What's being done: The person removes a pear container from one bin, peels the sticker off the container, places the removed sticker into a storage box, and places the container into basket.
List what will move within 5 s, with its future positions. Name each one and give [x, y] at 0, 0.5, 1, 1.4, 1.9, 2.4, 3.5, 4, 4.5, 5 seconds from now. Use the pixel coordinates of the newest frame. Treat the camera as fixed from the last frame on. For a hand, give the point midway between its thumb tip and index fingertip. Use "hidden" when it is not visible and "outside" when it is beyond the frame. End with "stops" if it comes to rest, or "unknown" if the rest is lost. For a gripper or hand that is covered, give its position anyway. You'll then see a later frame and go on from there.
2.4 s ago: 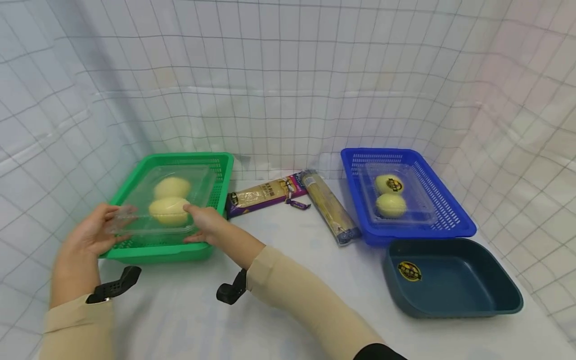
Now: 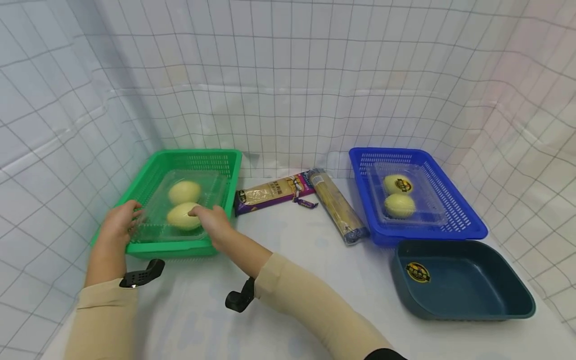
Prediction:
left hand: [130, 203] [129, 195] [150, 191] [181, 196] [211, 197] [257, 212] [345, 221] [362, 213] [376, 202] unknown
right hand: [193, 207] [201, 211] [234, 218] [265, 219] [307, 219] [345, 225] [444, 213] [450, 203] [442, 198] [433, 200]

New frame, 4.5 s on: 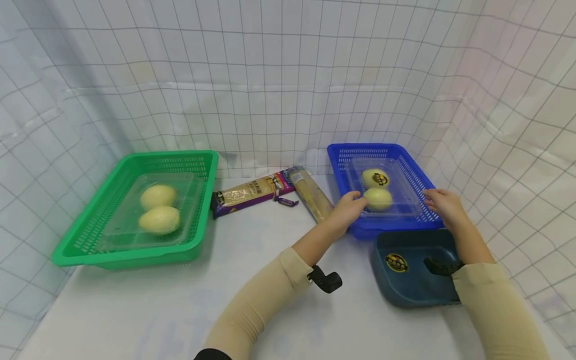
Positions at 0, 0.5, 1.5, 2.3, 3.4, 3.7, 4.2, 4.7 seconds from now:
clear plastic container with two pears: [383, 188] [384, 187] [387, 187] [389, 188] [391, 176] [392, 177] [390, 178] [386, 181]
black and yellow sticker: [380, 178] [380, 178] [384, 175] [386, 172] [391, 161] [391, 161] [390, 159] [384, 160]
right hand: [416, 189] [408, 192] [414, 190] [414, 184] [422, 178] [424, 178] [423, 180] [421, 187]

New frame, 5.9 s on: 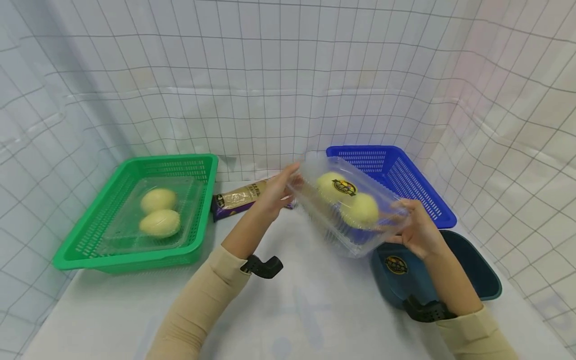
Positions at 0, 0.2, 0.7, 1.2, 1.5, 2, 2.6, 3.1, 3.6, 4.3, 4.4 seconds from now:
clear plastic container with two pears: [347, 204] [341, 205] [314, 215] [292, 226] [286, 232] [283, 242] [278, 247] stops
black and yellow sticker: [344, 187] [336, 189] [310, 200] [290, 213] [284, 221] [279, 233] [276, 238] stops
left hand: [291, 171] [282, 175] [251, 190] [232, 213] [225, 229] [222, 249] [222, 260] [222, 264] [225, 267] stops
right hand: [389, 204] [381, 203] [356, 202] [333, 207] [323, 209] [313, 212] [306, 211] [302, 210] [300, 212] [304, 207] [303, 206]

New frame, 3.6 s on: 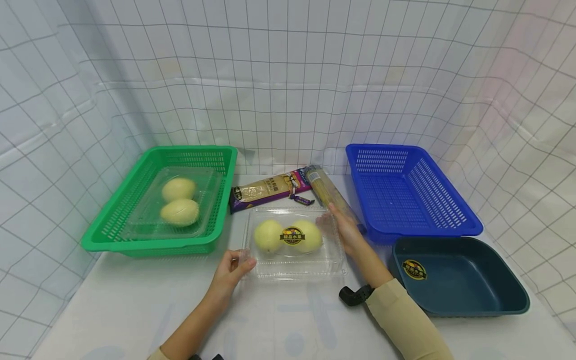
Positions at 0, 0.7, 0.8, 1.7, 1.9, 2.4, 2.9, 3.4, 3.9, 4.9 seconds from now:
black and yellow sticker: [292, 236] [292, 236] [292, 236] [292, 236] [292, 236] [292, 235] [292, 236] [292, 234] [301, 230] [345, 234]
right hand: [317, 209] [321, 204] [320, 203] [297, 229] [295, 232] [295, 236] [296, 236] [297, 235] [305, 234] [352, 240]

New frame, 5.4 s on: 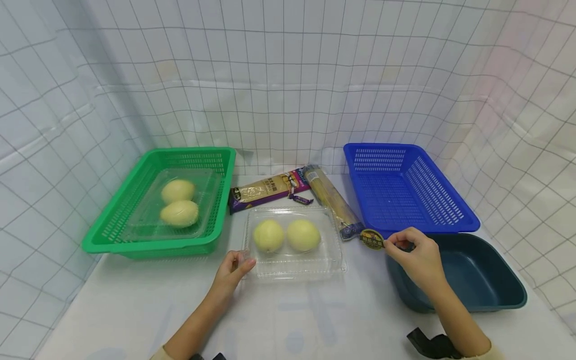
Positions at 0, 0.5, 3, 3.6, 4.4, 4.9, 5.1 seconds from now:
black and yellow sticker: [372, 239] [396, 248] hidden [417, 287] stops
right hand: [378, 245] [401, 251] unknown

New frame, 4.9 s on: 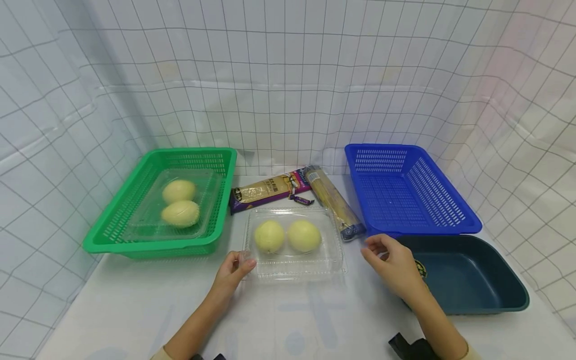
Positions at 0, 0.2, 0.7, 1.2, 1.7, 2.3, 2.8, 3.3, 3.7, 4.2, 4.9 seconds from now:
clear plastic container with two pears: [293, 243] [292, 243] [293, 243] [293, 243] [291, 244] [288, 249] [288, 273] [288, 284] [288, 278] [291, 258] [289, 255]
left hand: [239, 263] [239, 263] [239, 263] [238, 261] [236, 259] [227, 255] [227, 254] [226, 251] [227, 245] [237, 248] [244, 250]
right hand: [353, 246] [338, 241] [330, 238] [330, 238] [329, 239] [331, 238] [325, 248] [314, 267] [313, 264] [315, 255] [311, 257]

